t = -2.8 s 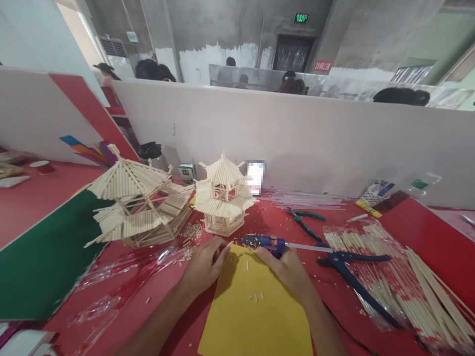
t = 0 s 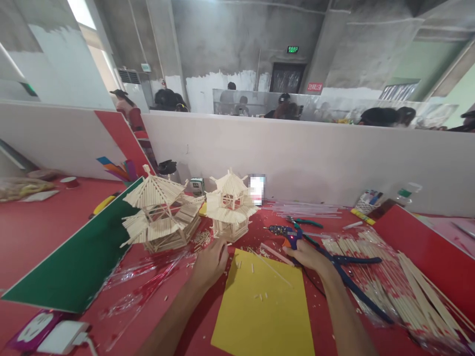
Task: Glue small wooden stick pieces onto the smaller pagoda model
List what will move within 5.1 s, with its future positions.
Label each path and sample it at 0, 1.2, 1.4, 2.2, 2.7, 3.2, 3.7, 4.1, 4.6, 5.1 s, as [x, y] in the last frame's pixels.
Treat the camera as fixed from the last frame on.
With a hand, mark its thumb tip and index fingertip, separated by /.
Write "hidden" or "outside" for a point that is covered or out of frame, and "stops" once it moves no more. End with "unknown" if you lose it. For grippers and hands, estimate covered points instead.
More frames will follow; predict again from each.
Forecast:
blue hot glue gun: [290, 234] [282, 227] [289, 229] stops
left hand: [225, 248]/[229, 249] [226, 249]/[227, 251] [226, 247]/[226, 251] [228, 244]/[226, 247] [228, 244]/[227, 246] [229, 242]/[228, 245] [228, 242]/[229, 241] stops
right hand: [284, 249]/[288, 255] [276, 230]/[282, 230] [252, 232]/[251, 226] [239, 231]/[237, 230] stops

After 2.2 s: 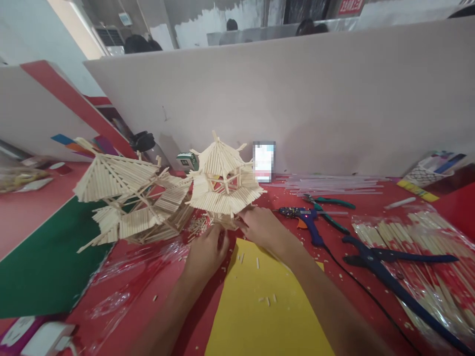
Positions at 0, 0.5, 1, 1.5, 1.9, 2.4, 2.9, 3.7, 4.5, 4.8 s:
left hand: [224, 236]/[223, 238] [224, 235]/[224, 236] [225, 233]/[225, 235] stops

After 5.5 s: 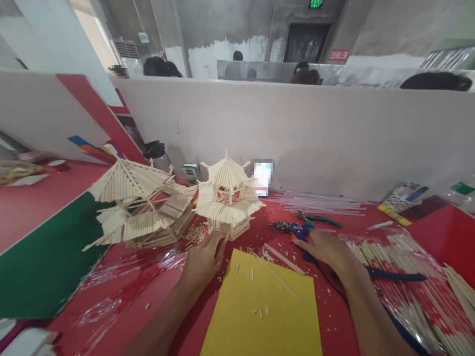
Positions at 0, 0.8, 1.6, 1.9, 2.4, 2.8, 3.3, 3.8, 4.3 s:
blue hot glue gun: [299, 230] [301, 230] [259, 238] [255, 241] stops
right hand: [295, 240]/[308, 246] [296, 246]/[293, 242] [254, 244]/[260, 251] [249, 247]/[259, 252] [249, 249]/[259, 253] [249, 249]/[260, 253] [248, 248]/[261, 253] stops

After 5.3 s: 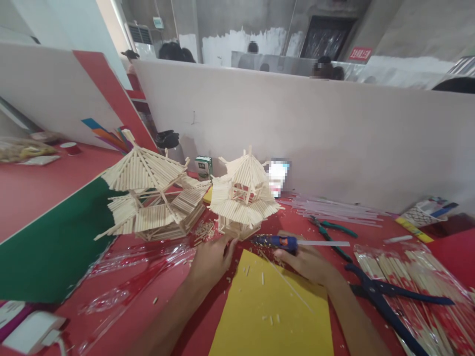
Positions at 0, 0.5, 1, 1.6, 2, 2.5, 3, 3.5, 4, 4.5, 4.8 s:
blue hot glue gun: [282, 242] [299, 230] [305, 237] [321, 246] stops
smaller wooden stick pagoda model: [243, 196] [243, 196] [243, 196] [243, 196] [237, 200] [241, 208] [243, 207] stops
left hand: [234, 242]/[232, 245] [235, 241]/[232, 245] [222, 238]/[221, 238] [211, 238]/[223, 224] [205, 233]/[218, 220] [202, 233]/[210, 224] [211, 249]/[218, 238] [218, 249]/[222, 238] [229, 254]/[231, 244] stops
right hand: [277, 251]/[274, 248] [294, 242]/[295, 247] [308, 253]/[312, 251] [267, 221]/[266, 215] [258, 218]/[258, 224] [250, 219]/[254, 230] [254, 218]/[261, 231] [256, 220]/[264, 231] [264, 221]/[279, 234] [262, 222]/[274, 233] [261, 223]/[272, 234]

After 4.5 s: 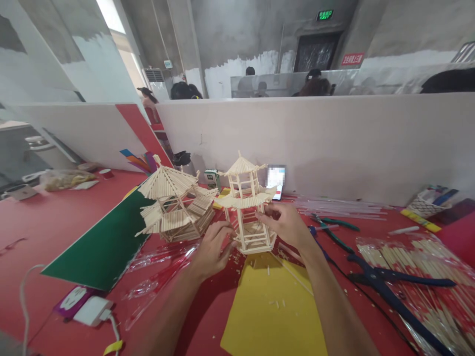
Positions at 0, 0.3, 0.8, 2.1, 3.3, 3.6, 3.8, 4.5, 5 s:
left hand: [234, 243]/[236, 238] [235, 243]/[237, 238] [235, 243]/[238, 238] [236, 243]/[237, 239] [231, 242]/[231, 233] [225, 239]/[227, 232] [217, 230]/[220, 226] [228, 241]/[230, 238] [242, 247]/[241, 242]
right hand: [258, 213]/[269, 223] [257, 214]/[268, 224] [258, 214]/[267, 223] [258, 215]/[270, 224] [260, 215]/[273, 224] [261, 213]/[270, 223] [266, 212]/[269, 219] [270, 216]/[264, 215] [268, 218]/[263, 220]

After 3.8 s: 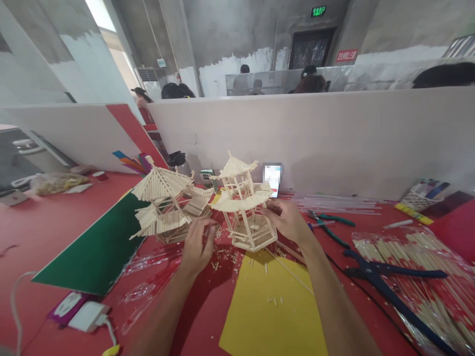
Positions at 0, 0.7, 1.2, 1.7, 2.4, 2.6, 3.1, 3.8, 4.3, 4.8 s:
left hand: [213, 231]/[216, 226] [224, 241]/[226, 238] [239, 246]/[237, 242] [241, 246]/[239, 241] [239, 245]/[238, 241] [240, 245]/[238, 241] [240, 246]/[239, 242] [219, 240]/[222, 232] stops
right hand: [262, 211]/[265, 218] [266, 215]/[261, 214] [265, 217]/[260, 219] [262, 219]/[259, 223] [261, 219]/[255, 220] [261, 219]/[254, 217] [261, 218]/[253, 216] [251, 213]/[256, 220] stops

